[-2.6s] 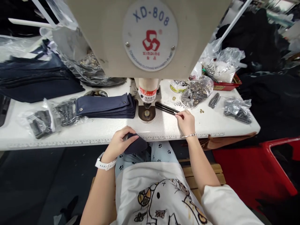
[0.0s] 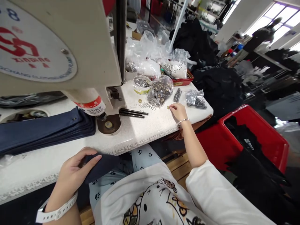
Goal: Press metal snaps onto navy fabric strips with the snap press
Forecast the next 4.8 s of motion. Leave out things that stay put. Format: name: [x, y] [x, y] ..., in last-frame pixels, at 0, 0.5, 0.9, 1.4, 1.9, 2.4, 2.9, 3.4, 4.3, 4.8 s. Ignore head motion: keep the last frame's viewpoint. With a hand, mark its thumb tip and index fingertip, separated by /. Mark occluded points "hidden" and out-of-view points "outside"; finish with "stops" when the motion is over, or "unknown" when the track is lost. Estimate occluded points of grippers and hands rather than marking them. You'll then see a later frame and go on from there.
navy fabric strip: [103, 166] [102, 167] [100, 168] [102, 173] [113, 170] [117, 162] [106, 165] stops
small brass snap: [168, 108] [141, 114] [105, 126] [106, 126] [106, 126] [106, 126] [105, 126] [105, 125] [113, 126] [110, 127]
left hand: [100, 156]/[97, 156] [100, 156]/[97, 157] [100, 156]/[98, 157] [105, 162]/[103, 164] [113, 165]/[107, 168] [111, 160]/[105, 163] [109, 156]/[104, 160] stops
right hand: [170, 108]/[169, 108] [143, 112]/[143, 112] [107, 123]/[108, 127] [108, 162]/[102, 152] [119, 171]/[125, 163] [116, 142]/[117, 143] [108, 121]/[110, 125] [107, 123]/[110, 126] [116, 127]/[115, 125] [116, 130]/[109, 127]

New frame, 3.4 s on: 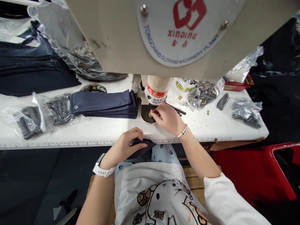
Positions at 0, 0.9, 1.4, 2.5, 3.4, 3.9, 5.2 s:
navy fabric strip: [142, 149] [142, 148] [142, 148] [143, 148] [153, 151] [154, 152] [153, 119]
small brass snap: [150, 114] [171, 120] [171, 121] [152, 113] [152, 115] [152, 115] hidden
left hand: [146, 143]/[141, 144] [146, 143]/[140, 144] [146, 143]/[140, 144] [146, 144]/[140, 145] [152, 137]/[145, 139] [154, 145]/[143, 144] [149, 109]/[146, 115]
right hand: [152, 112]/[153, 115] [171, 122]/[168, 119] [170, 125]/[166, 120] [154, 114]/[152, 114] [154, 143]/[158, 139] [156, 157]/[163, 153] [152, 115]/[154, 118]

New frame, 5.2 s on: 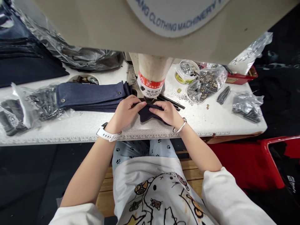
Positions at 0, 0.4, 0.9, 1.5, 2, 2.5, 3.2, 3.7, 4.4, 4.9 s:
left hand: [145, 103]/[142, 110] [145, 101]/[143, 108] [145, 98]/[144, 106] [144, 99]/[145, 103] [144, 99]/[144, 103] [145, 100]/[145, 102] [148, 111]/[146, 107] [146, 109]/[142, 113] [144, 111]/[142, 114] [145, 112]/[142, 115]
right hand: [149, 110]/[151, 113] [149, 106]/[151, 110] [149, 104]/[151, 108] [150, 103]/[151, 107] [148, 107]/[155, 109] [150, 107]/[153, 107] [150, 106]/[154, 107] [149, 107]/[154, 107] [151, 103]/[153, 107] [151, 104]/[153, 107]

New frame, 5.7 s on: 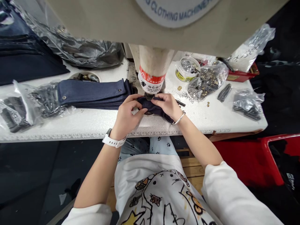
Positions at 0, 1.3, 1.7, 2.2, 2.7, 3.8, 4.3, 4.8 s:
navy fabric strip: [152, 106] [152, 106] [152, 107] [151, 106] [151, 106] [149, 120] stops
left hand: [145, 109]/[142, 112] [144, 110]/[143, 111] [144, 110]/[143, 111] [144, 110]/[142, 111] [144, 110]/[142, 111] [134, 133]/[135, 129] [129, 135]/[120, 120] [128, 140]/[129, 128]
right hand: [150, 100]/[154, 104] [148, 98]/[154, 104] [149, 99]/[153, 104] [150, 99]/[152, 104] [149, 99]/[152, 104] [174, 118]/[174, 115] [167, 127]/[169, 123] [171, 128]/[169, 125]

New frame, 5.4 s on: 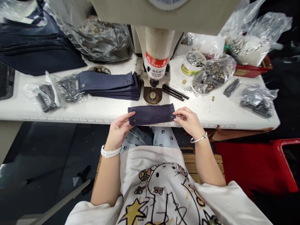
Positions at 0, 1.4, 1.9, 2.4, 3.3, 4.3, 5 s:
navy fabric strip: [151, 114] [151, 114] [97, 89] [110, 63] [109, 79] stops
navy fabric strip: hidden hidden hidden hidden hidden outside [139, 126]
left hand: [134, 125]/[134, 112] [135, 121]/[135, 110] [83, 96]/[75, 73] [75, 66]/[70, 42] [41, 61]/[38, 58] [68, 120]/[66, 121] [131, 118]/[130, 124]
right hand: [174, 119]/[172, 116] [174, 119]/[172, 116] [175, 116]/[173, 116] [175, 115]/[173, 116] [175, 114]/[174, 116] [183, 105]/[185, 101] [185, 102]/[185, 104]

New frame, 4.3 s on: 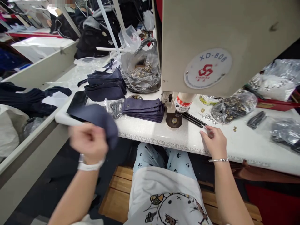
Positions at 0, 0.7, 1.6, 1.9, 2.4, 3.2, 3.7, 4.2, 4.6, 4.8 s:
navy fabric strip: [143, 105] [143, 105] [143, 105] [143, 105] [143, 105] [139, 102] [149, 153] [147, 156] [152, 163] [151, 155]
navy fabric strip: [97, 120] [161, 146] [163, 146] [161, 146] [161, 169] [178, 165] [176, 168] [171, 183] [175, 181] [182, 174]
left hand: [120, 134]/[120, 135] [156, 138]/[153, 142] [154, 137]/[152, 142] [155, 138]/[153, 142] [168, 162]/[165, 165] [126, 106]/[121, 108] [137, 152]/[139, 142] [138, 154]/[133, 147] [142, 163]/[135, 147] [138, 163]/[128, 143]
right hand: [202, 131]/[204, 127] [204, 128]/[204, 130] [178, 118]/[178, 115] [179, 118]/[179, 115] [165, 167]/[165, 159] [177, 164]/[173, 148] [169, 149]/[160, 155] [172, 167]/[158, 173] [169, 164]/[160, 160] [179, 158]/[172, 157]

